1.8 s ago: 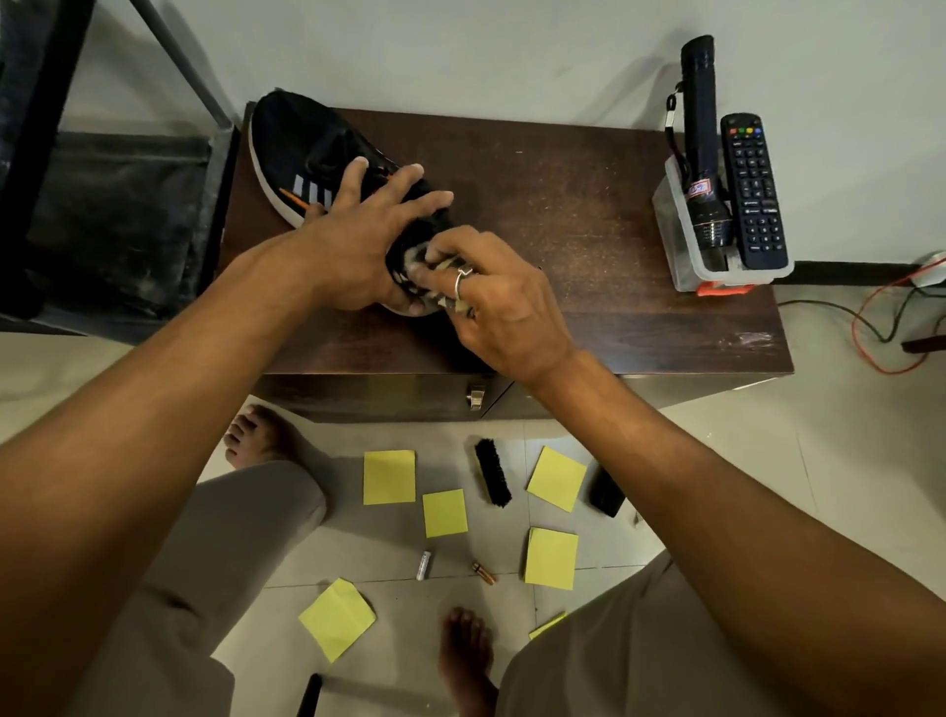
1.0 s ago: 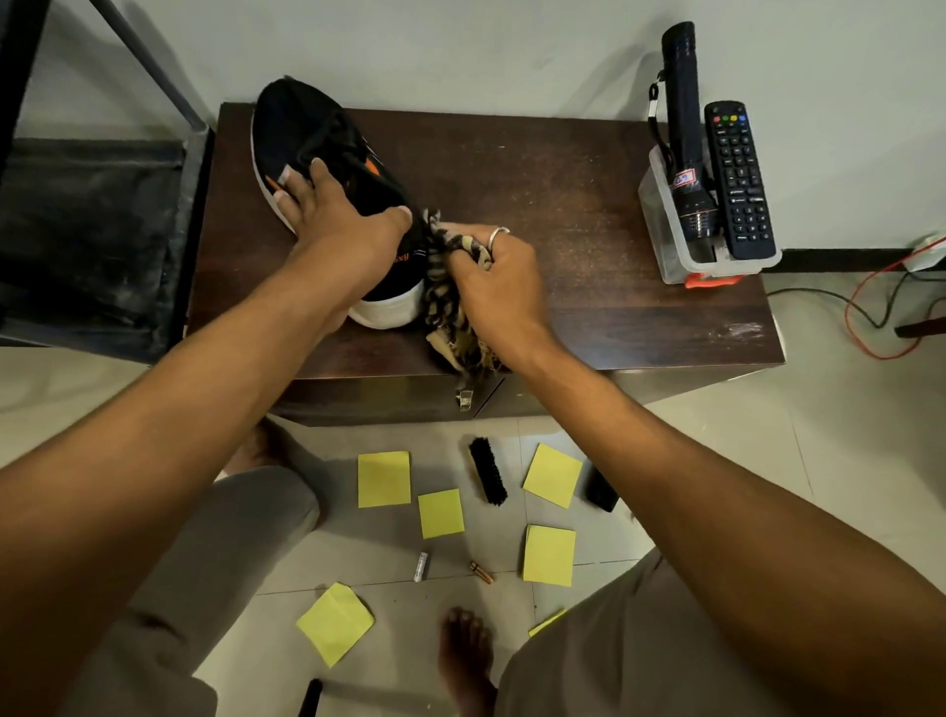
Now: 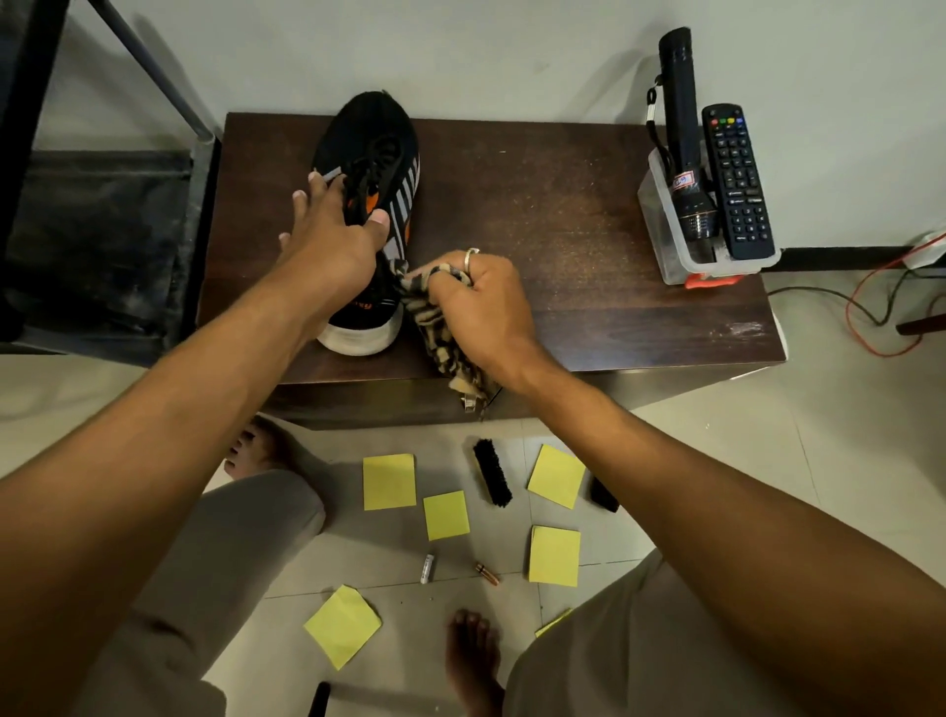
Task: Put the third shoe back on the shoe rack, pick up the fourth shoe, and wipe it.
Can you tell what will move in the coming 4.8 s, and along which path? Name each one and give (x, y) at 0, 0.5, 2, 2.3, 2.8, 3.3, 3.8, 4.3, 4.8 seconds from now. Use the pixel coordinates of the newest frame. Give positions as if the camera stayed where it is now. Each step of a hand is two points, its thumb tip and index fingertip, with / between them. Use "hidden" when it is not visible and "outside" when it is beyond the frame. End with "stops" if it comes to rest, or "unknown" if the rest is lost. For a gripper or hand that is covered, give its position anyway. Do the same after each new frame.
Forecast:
black sneaker with orange accents: (365, 214) (365, 214) (373, 213) (355, 212) (371, 270) (358, 318) (343, 455) hidden hidden
checkered fringed cloth: (442, 334) (422, 349) (437, 359) (447, 339) (512, 413) (526, 505) (519, 552) hidden hidden
left hand: (377, 212)/(340, 170) (377, 210)/(332, 168) (385, 207)/(346, 168) (403, 247)/(328, 234) (342, 346)/(361, 333) (441, 416)/(391, 415) (315, 517)/(278, 552) unknown
right hand: (437, 275)/(417, 283) (432, 288)/(410, 287) (432, 309)/(404, 301) (435, 321)/(442, 267) (515, 398)/(509, 341) (531, 495)/(535, 436) (551, 517)/(543, 492) unknown

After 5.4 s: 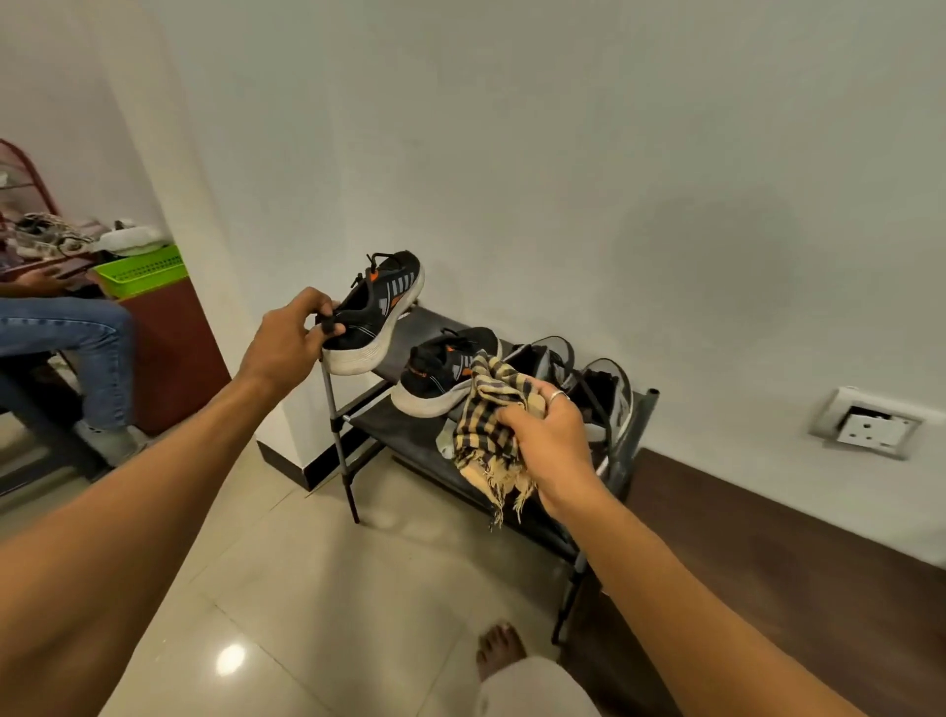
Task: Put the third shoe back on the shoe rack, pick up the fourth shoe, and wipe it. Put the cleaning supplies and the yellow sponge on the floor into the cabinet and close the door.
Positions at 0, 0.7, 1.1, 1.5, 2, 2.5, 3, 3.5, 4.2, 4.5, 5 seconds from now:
black sneaker with orange accents: (372, 310) (396, 337) (400, 339) (400, 339) (400, 339) (400, 339) (400, 339) (400, 339) hidden hidden hidden
checkered fringed cloth: (492, 432) (467, 460) (479, 544) (501, 517) (520, 513) (538, 508) stops
dark wooden cabinet door: (656, 690) (656, 690) (656, 690) (656, 690) (656, 690) (656, 690) (656, 690) (656, 690) (656, 690) (652, 676) outside
left hand: (331, 326)/(329, 319) (356, 343)/(367, 324) (365, 478)/(374, 457) (421, 570)/(426, 555) (448, 568)/(461, 559) (490, 558)/(505, 550) (689, 623)/(707, 619) outside outside outside outside
right hand: (499, 409)/(505, 380) (477, 424)/(473, 414) (500, 502)/(503, 506) (516, 501)/(528, 504) unknown

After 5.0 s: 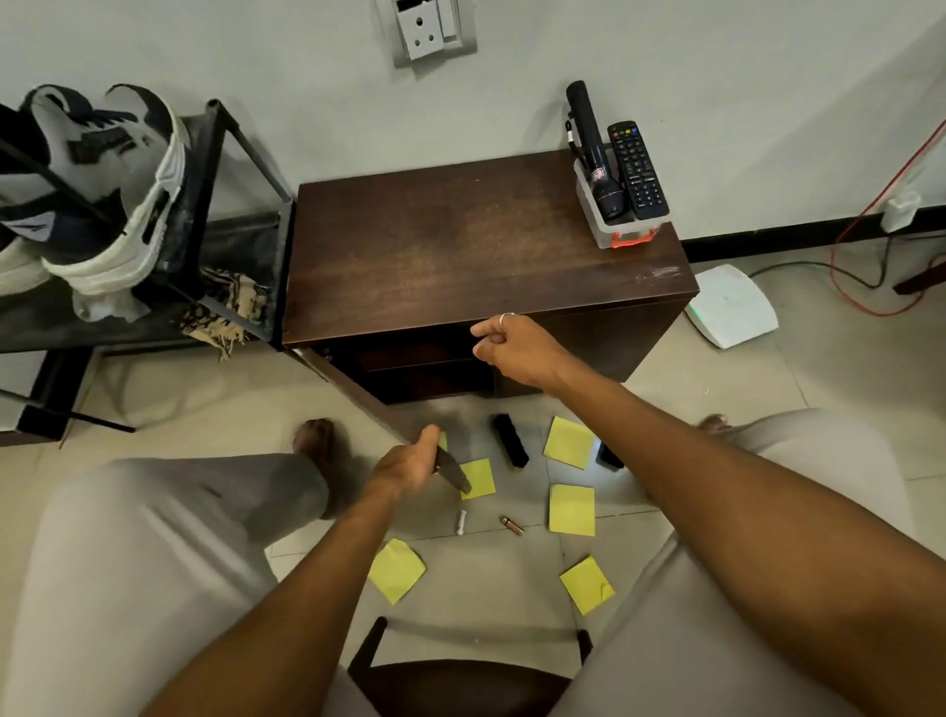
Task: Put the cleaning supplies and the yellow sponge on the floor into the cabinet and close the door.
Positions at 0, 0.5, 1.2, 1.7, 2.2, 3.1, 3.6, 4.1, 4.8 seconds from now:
dark wooden cabinet door: (381, 414) (347, 456) (310, 435) stops
yellow square pad: (442, 442) (442, 442) (442, 442) (428, 448) (437, 455) (400, 379) (376, 355) stops
small yellow square pad: (477, 478) (477, 478) (477, 478) (466, 480) (464, 463) (407, 383) hidden hidden hidden
left hand: (434, 426)/(440, 470) (346, 496)/(295, 437) (417, 483)/(420, 458) (424, 461)/(435, 435) (430, 450)/(423, 443) (391, 394)/(381, 388) (372, 370)/(362, 374) (400, 458)/(397, 449) (402, 562)/(386, 550)
right hand: (480, 349)/(474, 332) (458, 374)/(452, 355) (471, 410)/(469, 399) (479, 484)/(467, 460) (460, 458)/(466, 453) (422, 388)/(423, 388) (401, 367)/(400, 359) (457, 416)/(446, 404) (496, 480)/(489, 473)

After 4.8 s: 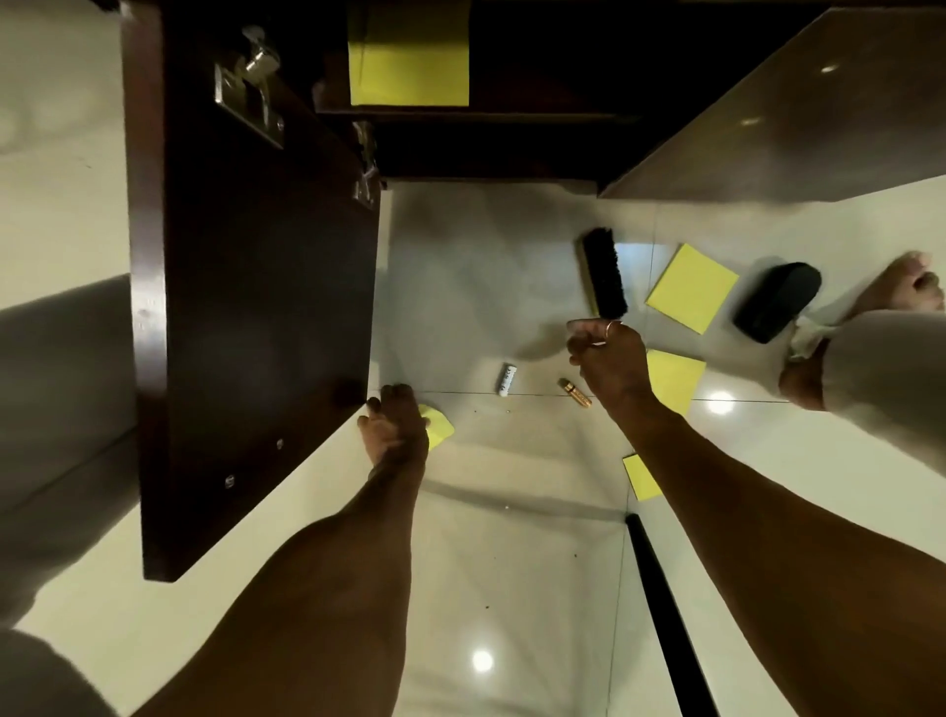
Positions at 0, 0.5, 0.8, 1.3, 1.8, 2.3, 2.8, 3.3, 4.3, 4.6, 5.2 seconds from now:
creased yellow square pad: (430, 427) (482, 336) (522, 302) (532, 299) (600, 283) (573, 263) (557, 178) hidden hidden hidden hidden
yellow square pad: (692, 288) (692, 288) (673, 278) (699, 291) (738, 237) (662, 240) (625, 146) (582, 88) (573, 74) stops
yellow square pad: (674, 380) (674, 380) (674, 380) (674, 380) (674, 380) (674, 380) (674, 380) (674, 380) (674, 380) (671, 384) (658, 354)
wrinkled yellow square pad: (641, 476) (641, 476) (641, 476) (641, 476) (641, 476) (641, 476) (641, 476) (641, 476) (641, 476) (646, 458) (663, 424)
left hand: (422, 415)/(399, 396) (486, 345)/(484, 318) (516, 301)/(511, 290) (507, 306)/(521, 287) (563, 352)/(633, 216) (580, 211)/(610, 183) (582, 208)/(554, 209) (530, 112)/(511, 90) (633, 408)/(652, 395) (648, 385)/(669, 360) (638, 347)/(634, 335)
right hand: (574, 341)/(566, 328) (668, 308)/(669, 275) (665, 301)/(702, 250) (699, 288)/(723, 268) (789, 218)/(788, 171) (695, 225)/(696, 225) (698, 167)/(701, 143) (682, 198)/(664, 170) (678, 451)/(701, 435) (640, 469)/(680, 453) (676, 431)/(691, 416)

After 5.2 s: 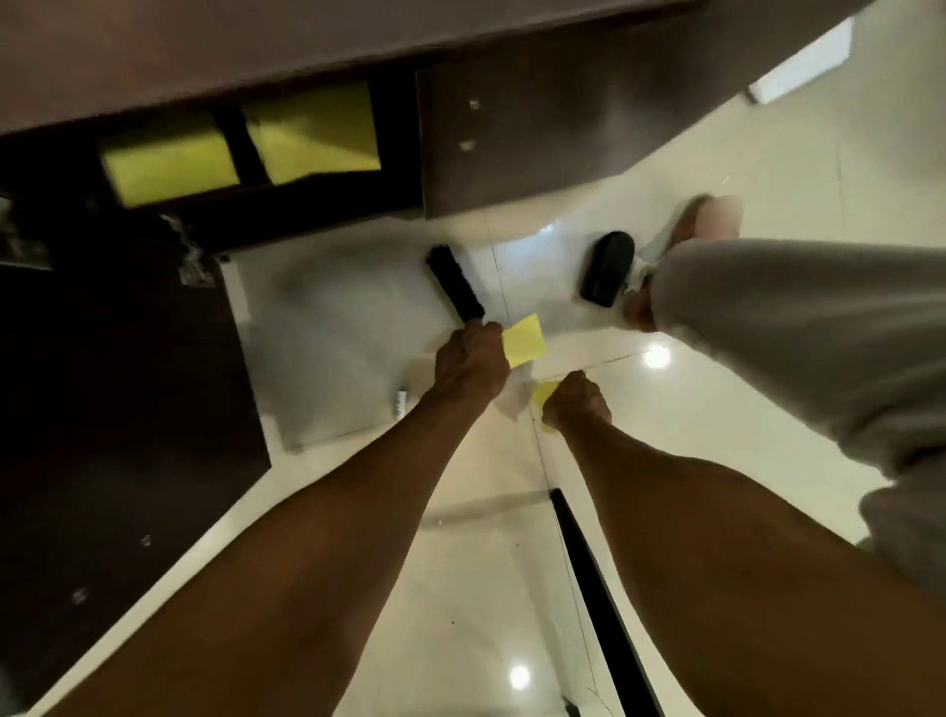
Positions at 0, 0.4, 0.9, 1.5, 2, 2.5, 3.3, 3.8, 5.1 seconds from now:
yellow square pad: (520, 342) (411, 328) (395, 336) (172, 229) hidden hidden hidden hidden hidden
wrinkled yellow square pad: (548, 401) (462, 332) (359, 277) (194, 199) (182, 167) (173, 164) stops
black-bristled shoe brush: (455, 284) (455, 284) (455, 284) (455, 284) (455, 284) (455, 284) (447, 275) (411, 272) hidden
black oval shoe polish case: (608, 268) (608, 268) (608, 268) (608, 268) (608, 268) (608, 268) (610, 257) (538, 250) (353, 209)
left hand: (494, 343)/(492, 332) (382, 359)/(405, 340) (313, 326)/(336, 304) (174, 271)/(163, 252) (140, 189)/(117, 181) (335, 310)/(327, 284) (479, 293)/(433, 294) (448, 282)/(423, 300) (302, 191)/(287, 210)
right hand: (557, 404)/(569, 387) (480, 348)/(480, 332) (358, 291)/(422, 226) (211, 215)/(222, 199) (301, 231)/(276, 216) (418, 255)/(415, 236) (581, 279)/(619, 281) (516, 277)/(542, 276) (328, 221)/(368, 199)

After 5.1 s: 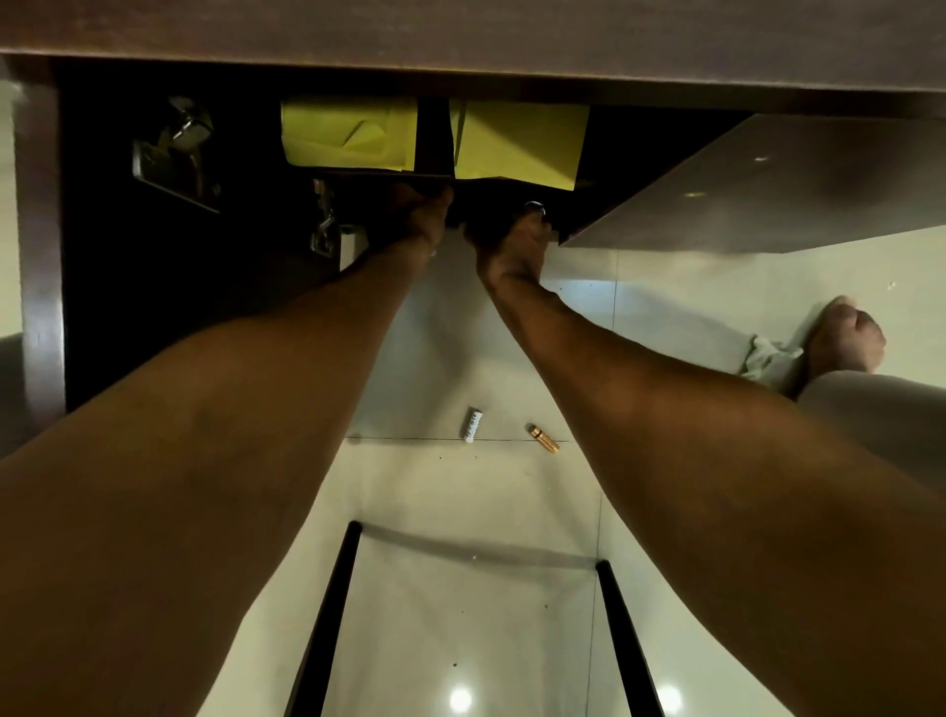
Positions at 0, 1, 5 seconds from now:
white battery: (471, 426) (480, 417) (525, 208)
small crumpled white rag: (770, 359) (770, 359) (395, 226)
left hand: (447, 185)/(422, 198) (474, 412)/(463, 418) (395, 233)/(393, 254)
right hand: (467, 223)/(511, 210) (544, 430)/(556, 425) (484, 292)/(473, 276)

